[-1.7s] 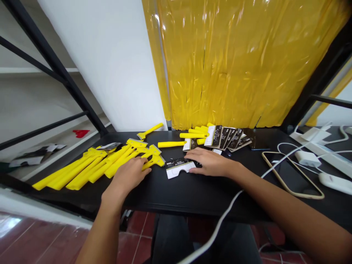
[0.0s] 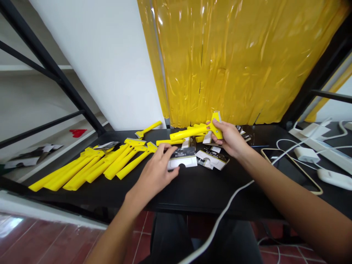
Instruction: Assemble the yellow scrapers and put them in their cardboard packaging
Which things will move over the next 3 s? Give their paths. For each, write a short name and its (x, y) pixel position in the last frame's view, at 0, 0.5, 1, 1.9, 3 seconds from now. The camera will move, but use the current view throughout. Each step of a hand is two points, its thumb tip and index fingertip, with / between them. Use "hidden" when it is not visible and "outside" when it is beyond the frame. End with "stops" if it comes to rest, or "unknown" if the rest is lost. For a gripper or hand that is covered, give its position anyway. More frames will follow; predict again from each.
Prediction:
bare yellow scraper: (199, 131) (218, 115) (213, 125) (211, 123) (201, 128)
black and white cardboard sleeve: (183, 158) (187, 131) (188, 136) (187, 123) (179, 129)
left hand: (177, 165)/(179, 149) (180, 133)/(185, 122) (179, 136)/(186, 126) (180, 125)/(179, 120) (172, 123)/(174, 123)
right hand: (211, 119)/(210, 125) (235, 106)/(229, 112) (219, 114)/(217, 120) (220, 115)/(220, 121) (212, 120)/(210, 123)

